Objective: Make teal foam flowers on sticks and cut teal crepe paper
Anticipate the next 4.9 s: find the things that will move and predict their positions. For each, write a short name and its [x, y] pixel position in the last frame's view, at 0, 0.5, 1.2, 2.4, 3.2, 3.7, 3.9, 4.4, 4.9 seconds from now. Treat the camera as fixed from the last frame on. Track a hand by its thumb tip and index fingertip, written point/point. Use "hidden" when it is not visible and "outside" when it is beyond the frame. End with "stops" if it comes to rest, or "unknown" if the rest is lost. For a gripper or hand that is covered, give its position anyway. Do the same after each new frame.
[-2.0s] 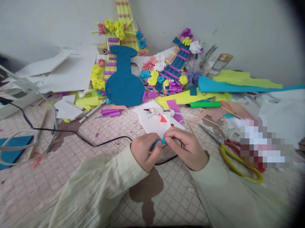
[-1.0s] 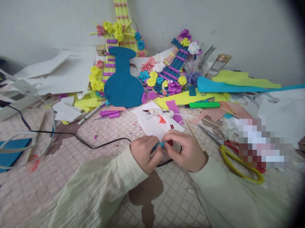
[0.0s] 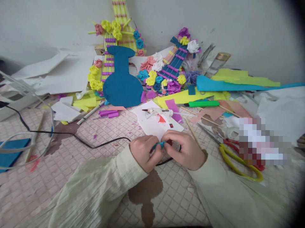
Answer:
right hand: [167, 145]/[165, 149] [166, 146]/[166, 150] [166, 145]/[168, 149] [167, 145]/[165, 149] [167, 146]/[167, 150] [167, 145]/[165, 148] [167, 144]/[164, 147] [167, 143]/[160, 141] [166, 142]/[162, 143]

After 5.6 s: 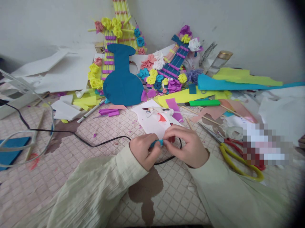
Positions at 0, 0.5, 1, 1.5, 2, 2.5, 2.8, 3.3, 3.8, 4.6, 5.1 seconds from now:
right hand: [167, 142]/[164, 144] [167, 143]/[161, 143] [167, 141]/[162, 142] [167, 142]/[163, 142] [167, 142]/[164, 144] [167, 144]/[165, 147] [167, 145]/[167, 148] [167, 146]/[169, 150] [168, 146]/[167, 148] [167, 144]/[166, 148] [168, 147]/[167, 150]

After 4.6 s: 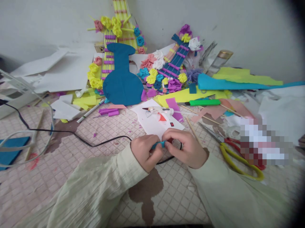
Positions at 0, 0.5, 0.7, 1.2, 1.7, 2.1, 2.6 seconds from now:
small teal paper strip: [161, 144] [161, 145] [161, 145] [161, 146] [159, 143] [160, 129] [148, 128]
white hot glue gun: [162, 113] [162, 113] [162, 113] [162, 113] [162, 113] [162, 113] [169, 105]
left hand: [160, 145]/[157, 153] [161, 146]/[158, 153] [161, 146]/[158, 154] [161, 148]/[157, 154] [160, 143]/[157, 151] [161, 133]/[163, 134] [149, 126]/[149, 137]
right hand: [167, 144]/[166, 148] [168, 146]/[167, 150] [168, 147]/[168, 150] [167, 147]/[166, 152] [166, 143]/[169, 148] [168, 123]/[171, 125] [172, 115]/[174, 117]

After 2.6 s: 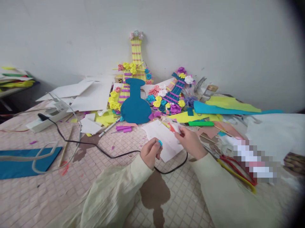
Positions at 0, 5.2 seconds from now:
left hand: [160, 141]/[160, 149] [158, 141]/[159, 141]

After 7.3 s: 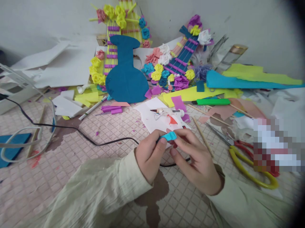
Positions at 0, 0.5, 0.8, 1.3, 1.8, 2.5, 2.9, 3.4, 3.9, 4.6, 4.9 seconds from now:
small teal paper strip: [169, 137] [169, 137] [168, 137] [167, 138] [167, 136] [165, 139] [160, 139] [167, 136] [169, 138] stops
right hand: [173, 150]/[163, 137] [174, 151]/[163, 137] [174, 151]/[162, 138] [175, 148]/[162, 134] [175, 144]/[164, 133] [176, 149]/[160, 136] [169, 148]/[160, 137] [175, 144]/[168, 133] [173, 143]/[170, 137] [175, 143]/[172, 141] [176, 142]/[173, 142]

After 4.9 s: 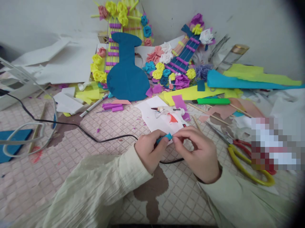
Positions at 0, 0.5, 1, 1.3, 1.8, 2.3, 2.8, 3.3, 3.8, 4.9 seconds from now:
left hand: [168, 138]/[170, 141] [168, 139]/[170, 141] [168, 141]/[169, 143] [167, 141]/[169, 143] [167, 140]/[168, 142] [167, 135]/[170, 140] [168, 135]/[170, 141] [166, 136]/[168, 142] [174, 138]/[172, 139] [169, 137]/[172, 128]
right hand: [176, 139]/[173, 139] [175, 139]/[174, 140] [175, 139]/[174, 141] [178, 138]/[175, 141] [177, 136]/[174, 140] [177, 143]/[167, 133] [176, 144]/[162, 131] [171, 144]/[163, 134] [173, 137]/[168, 130] [177, 133]/[169, 131]

